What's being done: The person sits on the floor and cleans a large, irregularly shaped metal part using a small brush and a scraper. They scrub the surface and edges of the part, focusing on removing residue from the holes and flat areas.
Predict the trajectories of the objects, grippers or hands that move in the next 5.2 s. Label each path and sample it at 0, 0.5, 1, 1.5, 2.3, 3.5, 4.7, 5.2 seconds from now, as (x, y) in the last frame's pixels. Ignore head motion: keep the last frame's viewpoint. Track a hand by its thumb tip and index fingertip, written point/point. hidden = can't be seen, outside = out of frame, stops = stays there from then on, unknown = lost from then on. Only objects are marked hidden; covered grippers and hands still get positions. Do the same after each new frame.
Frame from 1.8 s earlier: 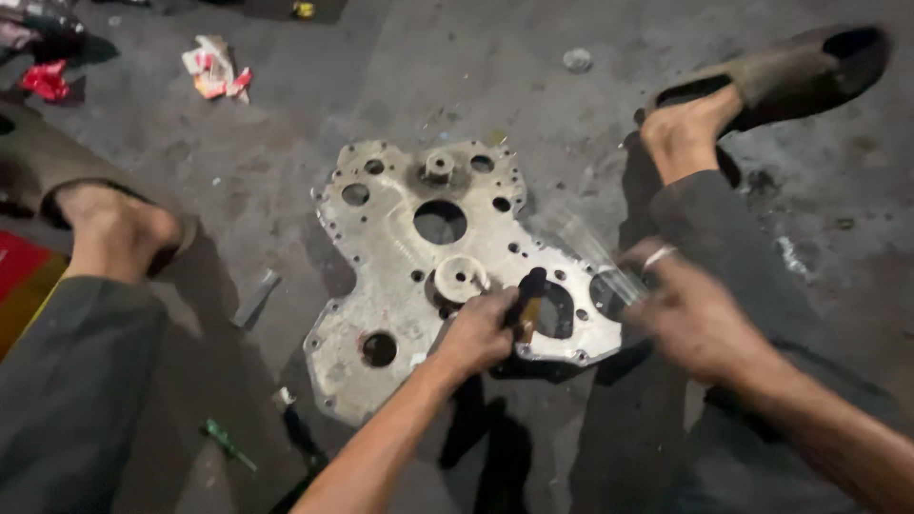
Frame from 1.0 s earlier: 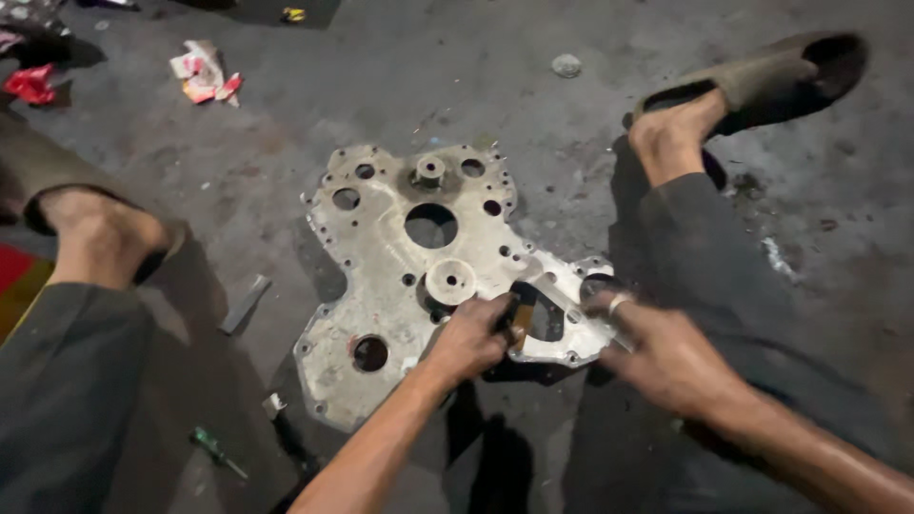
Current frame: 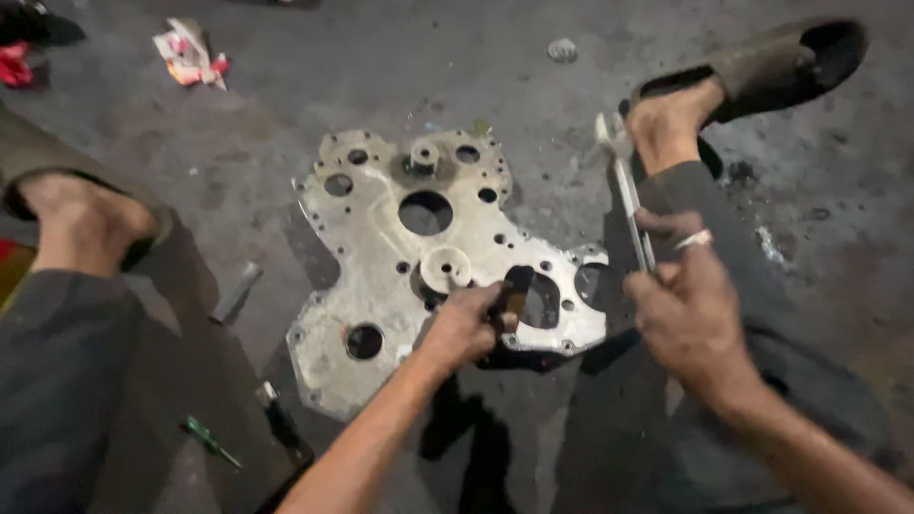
silver open-ended wrench: (637, 228) (612, 254) (560, 304) (566, 298) (590, 272) (570, 298) (589, 312) (618, 321)
black and yellow scraper blade: (513, 303) (515, 298) (507, 306) (515, 300) (512, 310) (510, 303) (537, 314) (541, 314)
left hand: (507, 322)/(500, 304) (508, 322)/(503, 296) (512, 322)/(505, 298) (516, 319)/(511, 294) (511, 327)/(499, 306) (512, 321)/(497, 306) (534, 334)/(518, 320) (532, 334)/(517, 322)
right hand: (616, 290)/(620, 237) (602, 304)/(596, 261) (579, 332)/(568, 286) (599, 320)/(585, 271) (592, 296)/(577, 248) (587, 299)/(582, 254) (619, 344)/(606, 299) (631, 331)/(626, 281)

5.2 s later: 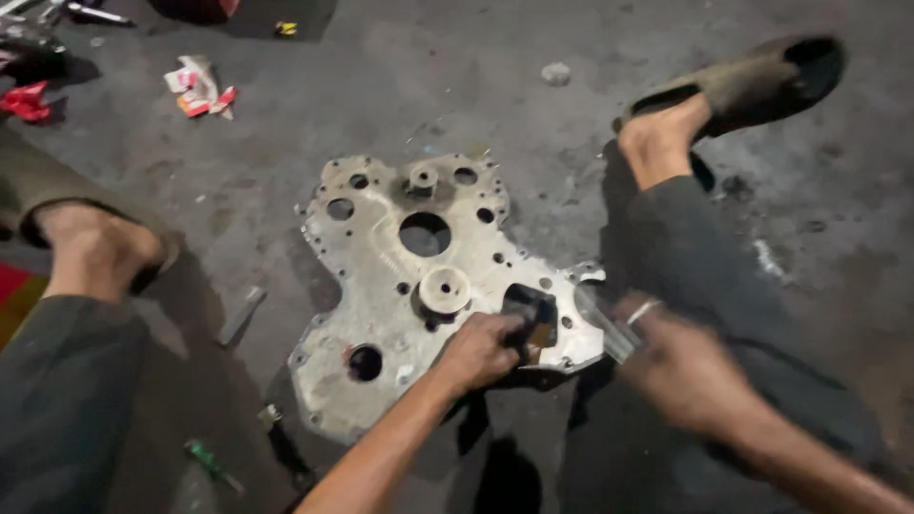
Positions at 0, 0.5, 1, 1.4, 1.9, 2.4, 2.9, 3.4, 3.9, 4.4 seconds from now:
silver open-ended wrench: (617, 337) (625, 273) (596, 336) (620, 296) (615, 312) (612, 323) (615, 284) (619, 291) (611, 296) (622, 317)
left hand: (533, 351)/(518, 340) (536, 351)/(531, 331) (537, 351)/(526, 334) (531, 356)/(522, 339) (532, 357)/(521, 342) (538, 350)/(527, 339) (535, 343)/(527, 334) (542, 348)/(534, 331) (545, 353)/(537, 336) (545, 350)/(529, 339)
right hand: (629, 347)/(623, 297) (649, 329)/(628, 275) (623, 370)/(602, 316) (630, 363)/(612, 308) (621, 346)/(606, 298) (626, 342)/(611, 302) (641, 319)/(622, 281) (636, 328)/(612, 289) (632, 332)/(612, 295) (634, 343)/(616, 304)

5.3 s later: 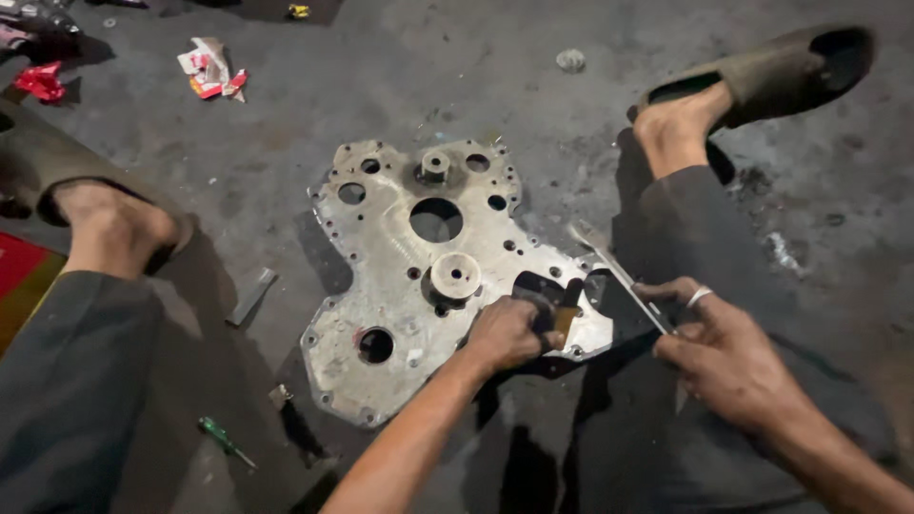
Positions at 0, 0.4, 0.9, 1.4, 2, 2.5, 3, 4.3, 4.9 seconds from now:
silver open-ended wrench: (638, 297) (656, 295) (626, 327) (651, 283) (626, 328) (626, 324) (658, 290) (650, 291) (623, 312)
right hand: (653, 344)/(635, 299) (664, 344)/(652, 295) (645, 351)/(629, 303) (663, 342)/(641, 288) (642, 346)/(638, 307) (640, 338)/(628, 293) (671, 329)/(654, 286) (662, 319)/(642, 272) (646, 318)/(633, 272)

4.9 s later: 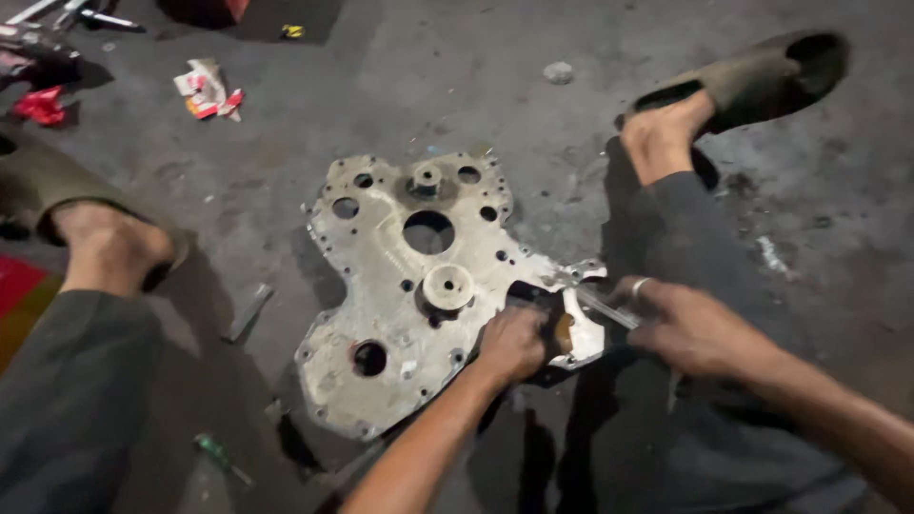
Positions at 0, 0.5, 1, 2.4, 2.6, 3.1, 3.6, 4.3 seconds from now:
silver open-ended wrench: (617, 314) (634, 264) (624, 293) (634, 303) (628, 328) (638, 328) (657, 304) (648, 313)
left hand: (569, 346)/(543, 332) (568, 344)/(551, 335) (565, 342)/(551, 331) (567, 352)/(558, 340) (576, 355)/(562, 344) (566, 352)/(558, 342) (574, 355)/(567, 329) (577, 344)/(569, 330)
right hand: (640, 320)/(626, 274) (647, 303)/(625, 260) (630, 313)/(610, 273) (646, 334)/(630, 297) (648, 339)/(630, 295) (657, 351)/(640, 309) (659, 348)/(649, 310) (681, 360)/(665, 313)

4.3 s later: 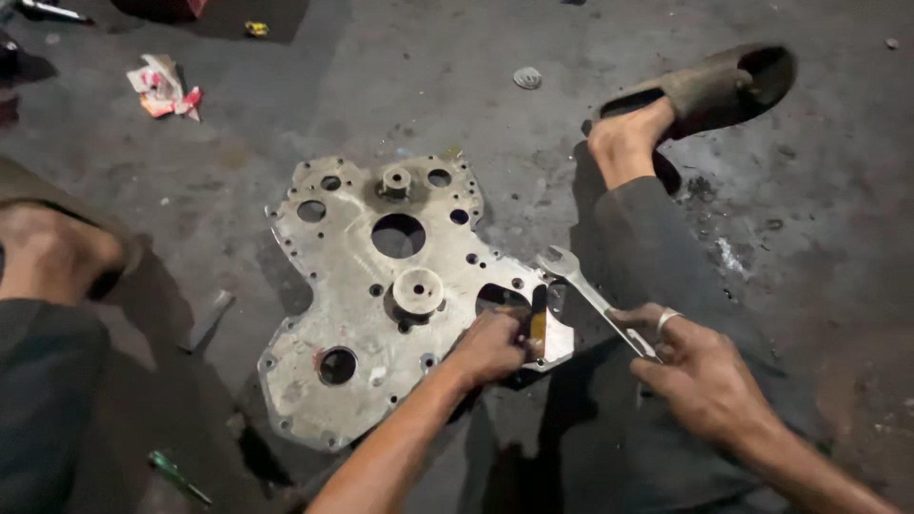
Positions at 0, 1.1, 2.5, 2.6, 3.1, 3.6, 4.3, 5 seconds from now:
silver open-ended wrench: (611, 317) (607, 335) (589, 327) (623, 305) (605, 324) (572, 324) (579, 271) (590, 309)
black and yellow scraper blade: (537, 320) (547, 329) (536, 329) (537, 324) (525, 328) (520, 331) (527, 327) (530, 322)
left hand: (546, 349)/(539, 335) (542, 351)/(535, 337) (534, 350)/(525, 338) (530, 351)/(519, 341) (529, 351)/(522, 336) (530, 351)/(521, 335) (524, 353)/(519, 342) (526, 348)/(523, 335)
right hand: (643, 362)/(627, 317) (622, 363)/(614, 317) (611, 354)/(599, 304) (625, 349)/(612, 306) (626, 347)/(609, 304) (603, 342)/(583, 292) (602, 312)/(580, 271) (600, 327)/(586, 284)

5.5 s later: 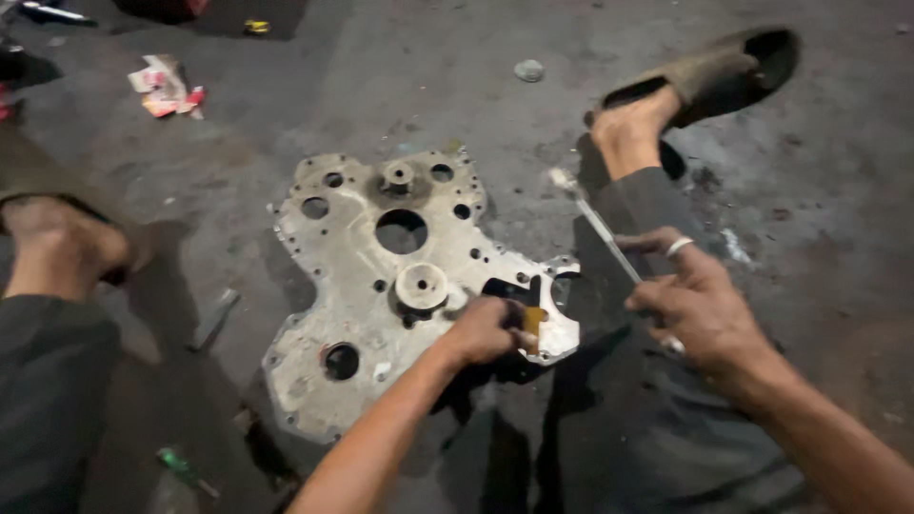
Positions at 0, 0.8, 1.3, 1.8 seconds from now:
silver open-ended wrench: (617, 257) (602, 318) (598, 285) (555, 327)
black and yellow scraper blade: (531, 314) (536, 321) (508, 320) (516, 342)
left hand: (537, 346)/(532, 332) (535, 344)/(525, 330) (515, 339)/(503, 330) (525, 347)/(512, 361)
right hand: (640, 296)/(622, 247) (621, 336)/(601, 289) (626, 330)/(606, 282) (597, 380)/(556, 322)

